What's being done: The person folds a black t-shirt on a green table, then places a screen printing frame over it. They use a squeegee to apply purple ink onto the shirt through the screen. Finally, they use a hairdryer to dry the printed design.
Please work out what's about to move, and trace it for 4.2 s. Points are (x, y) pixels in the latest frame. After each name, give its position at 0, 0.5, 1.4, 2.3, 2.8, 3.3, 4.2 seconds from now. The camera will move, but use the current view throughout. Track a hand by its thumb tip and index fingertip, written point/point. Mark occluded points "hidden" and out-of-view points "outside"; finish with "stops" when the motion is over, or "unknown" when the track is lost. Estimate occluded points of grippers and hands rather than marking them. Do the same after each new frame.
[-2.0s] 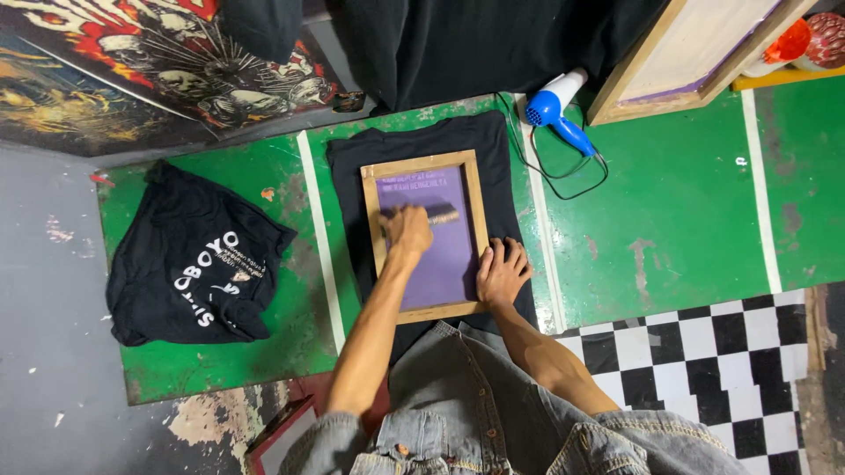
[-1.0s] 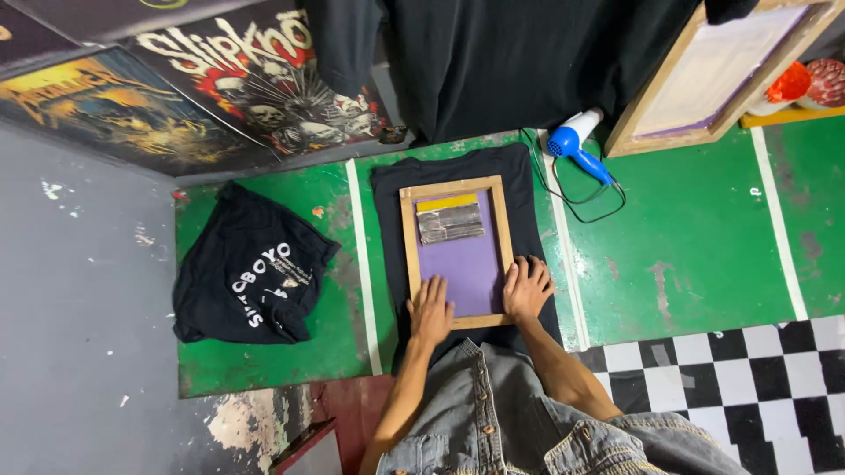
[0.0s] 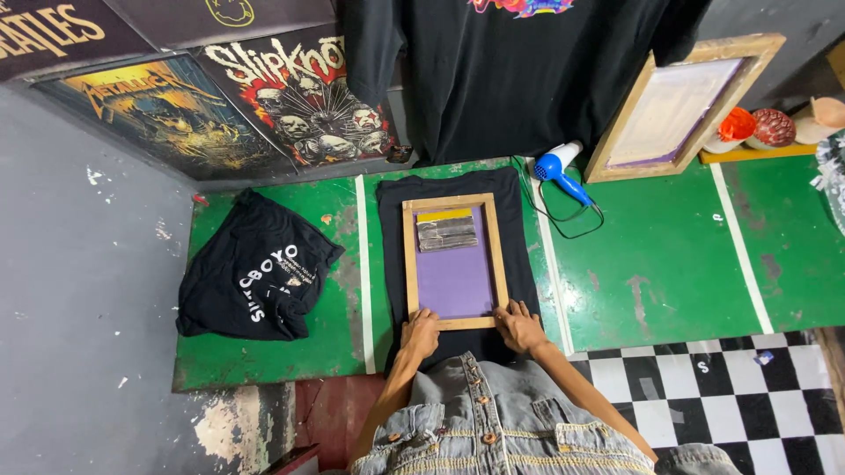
squeegee with yellow blade: (446, 230) (448, 224) (450, 218) (446, 225) (447, 227) (460, 225) (464, 278)
left hand: (441, 333)/(439, 320) (438, 324)/(438, 308) (440, 320)/(440, 303) (446, 308)/(441, 289) (437, 244)/(444, 210) (456, 250)/(466, 211) (470, 281)/(468, 272)
right hand: (498, 330)/(496, 318) (498, 324)/(498, 305) (500, 300)/(514, 276) (494, 284)/(511, 273) (503, 271)/(506, 264) stops

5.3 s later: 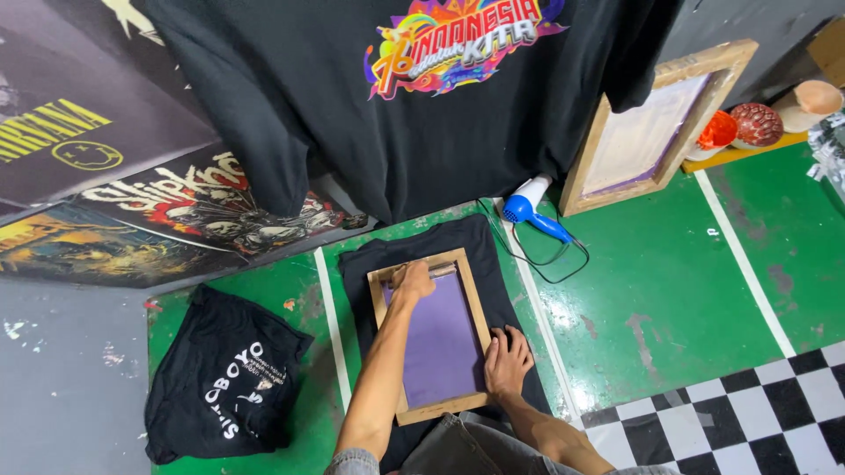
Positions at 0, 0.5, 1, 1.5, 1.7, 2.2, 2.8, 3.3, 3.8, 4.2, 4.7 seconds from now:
squeegee with yellow blade: (422, 274) (435, 324) (452, 394) (451, 382) (438, 330) (438, 318) (450, 389) (429, 292) (438, 327) (452, 396) (446, 362)
left hand: (425, 281)/(426, 275) (444, 338)/(439, 313) (462, 408)/(454, 384) (461, 394)/(451, 384) (447, 342)/(441, 336) (446, 327)/(440, 311) (456, 402)/(454, 391) (435, 302)/(432, 289) (445, 337)/(439, 316) (461, 412)/(454, 383) (453, 372)/(450, 366)

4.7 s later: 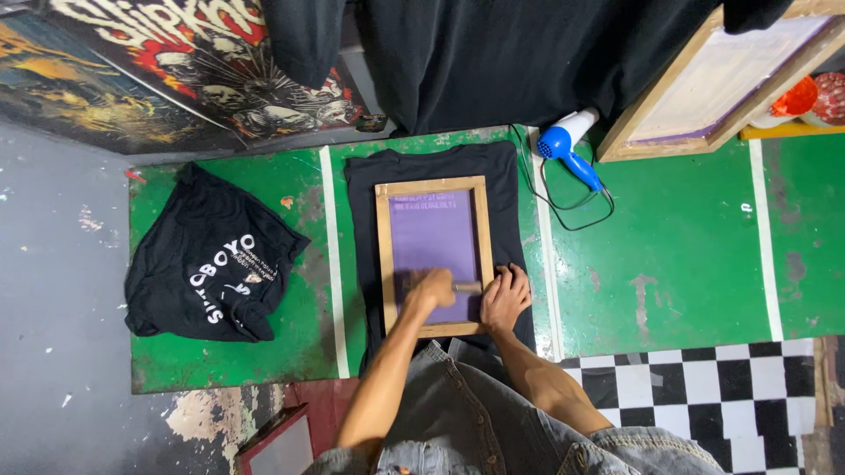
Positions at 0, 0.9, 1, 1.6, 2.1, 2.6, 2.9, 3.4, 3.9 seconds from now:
squeegee with yellow blade: (444, 286) (440, 215) (440, 230) (447, 318) (436, 240) (428, 230) stops
left hand: (450, 296)/(447, 291) (445, 222)/(443, 203) (445, 236)/(443, 219) (455, 328)/(452, 307) (445, 251)/(442, 235) (427, 255)/(433, 217) (428, 304)/(431, 260) (430, 334)/(425, 311) (420, 340)/(419, 322)
right hand: (501, 277)/(500, 269) (501, 275)/(500, 266) (500, 275)/(499, 267) (502, 276)/(500, 269) (504, 279)/(504, 271) (502, 279)/(502, 270) (501, 280)/(501, 271) (497, 282)/(496, 269) (474, 341)/(478, 320)

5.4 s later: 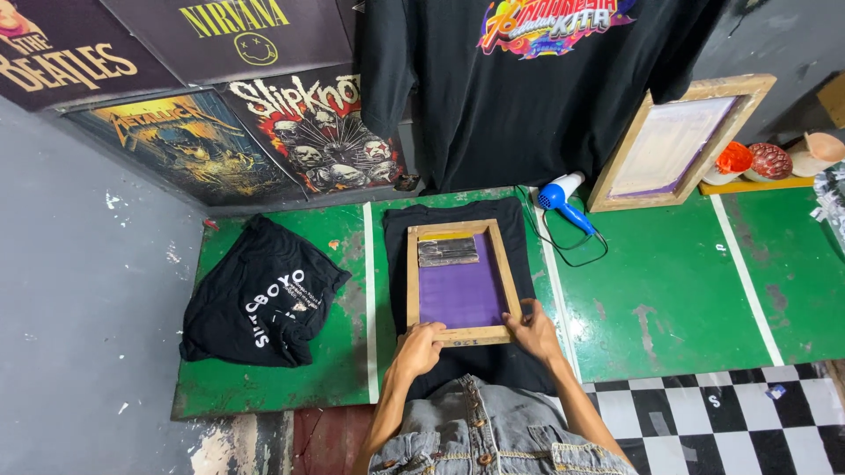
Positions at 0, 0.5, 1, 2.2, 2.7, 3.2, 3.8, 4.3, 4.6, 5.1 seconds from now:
squeegee with yellow blade: (448, 249) (445, 253) (441, 259) (446, 263) (497, 257) (616, 256) (654, 250) (650, 249) (653, 240) (653, 240)
wooden printing frame with purple screen: (461, 282) (456, 290) (454, 297) (452, 302) (515, 297) (638, 294) (677, 285) (676, 282) (690, 283) (674, 268)
left hand: (440, 344)/(445, 327) (439, 362)/(441, 349) (440, 346)/(437, 333) (410, 289)/(401, 285) (469, 294)/(456, 292) (588, 294)/(570, 288) (636, 287)/(615, 279) (639, 286)/(614, 279) (629, 279)/(609, 280) (570, 309)/(567, 318)
right hand: (501, 317)/(518, 304) (500, 336)/(513, 317) (489, 331)/(507, 311) (483, 305)/(498, 303) (553, 300)/(565, 296) (682, 305)/(694, 301) (717, 293)/(724, 292) (716, 287)/(727, 287) (715, 275)/(732, 268) (586, 227)/(595, 216)

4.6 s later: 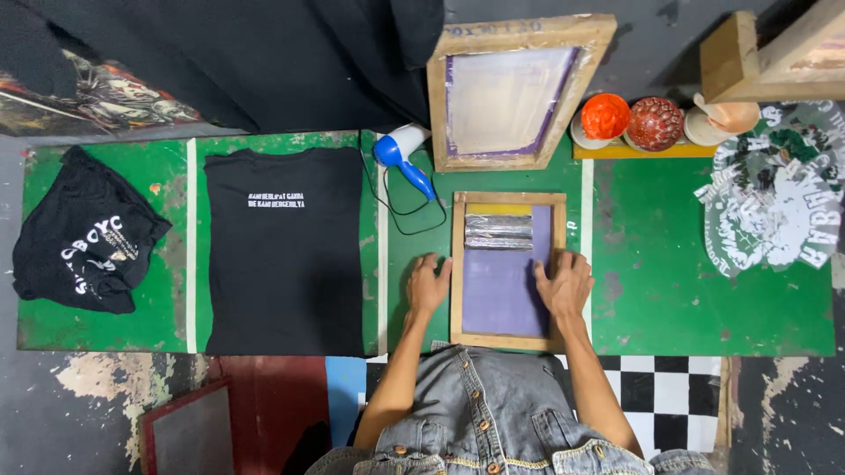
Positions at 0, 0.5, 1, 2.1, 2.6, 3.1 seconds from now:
wooden printing frame with purple screen: (508, 270) (490, 255) stops
blue and white hair dryer: (392, 149) (389, 143) (389, 139) (174, 298) (213, 296) (158, 259)
left hand: (449, 261)/(437, 257) (382, 289)/(383, 297) (308, 306)/(310, 320) (191, 296)/(202, 296) (240, 302)/(241, 304) (177, 261)/(180, 269)
right hand: (536, 264)/(558, 257) (413, 198)/(428, 184) (393, 178)/(406, 168) (332, 297)/(334, 297) (387, 322)/(393, 305) (286, 325)/(318, 293)

